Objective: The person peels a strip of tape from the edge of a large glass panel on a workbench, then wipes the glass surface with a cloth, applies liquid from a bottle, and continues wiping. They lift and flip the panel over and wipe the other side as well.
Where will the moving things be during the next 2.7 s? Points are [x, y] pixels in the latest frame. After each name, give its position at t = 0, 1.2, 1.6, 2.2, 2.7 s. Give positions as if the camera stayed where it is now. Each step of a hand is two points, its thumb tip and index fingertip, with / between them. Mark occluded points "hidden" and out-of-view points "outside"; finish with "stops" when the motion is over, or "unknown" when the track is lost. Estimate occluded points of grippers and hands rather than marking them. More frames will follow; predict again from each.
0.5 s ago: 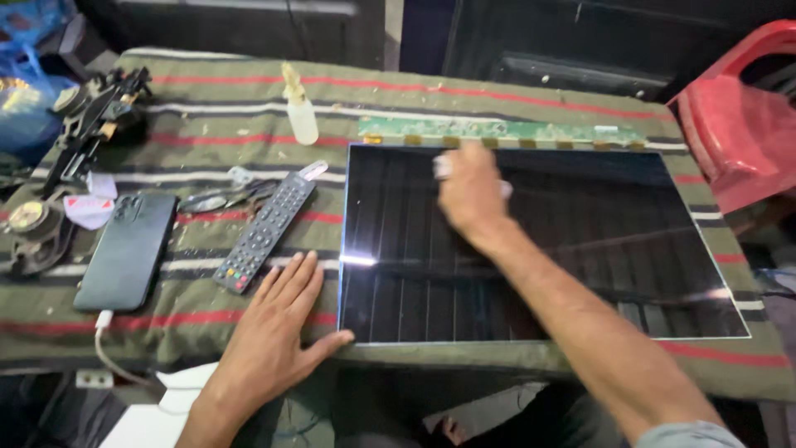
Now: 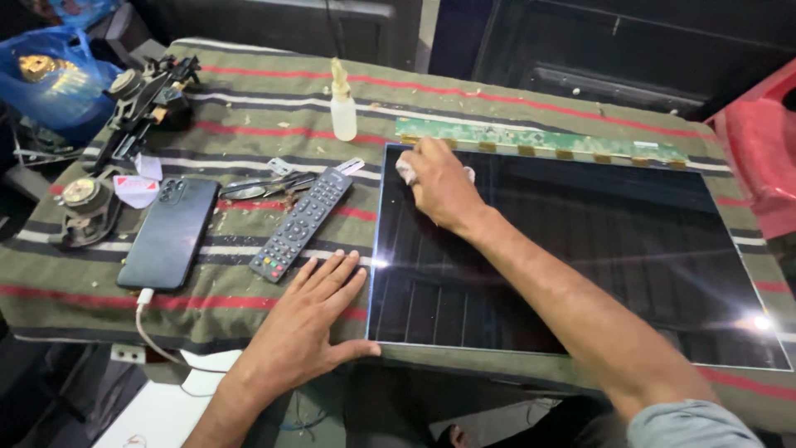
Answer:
white wiping cloth: [420, 169] [422, 299] [534, 310] [457, 309] [706, 318]
left hand: [377, 354]/[359, 269] [373, 351]/[366, 271] [375, 350]/[369, 274] [349, 349]/[354, 278] [317, 344]/[327, 274]
right hand: [414, 178]/[403, 170] [421, 297]/[415, 277] [534, 309]/[542, 304] [468, 317]/[477, 309] [700, 321]/[713, 310]

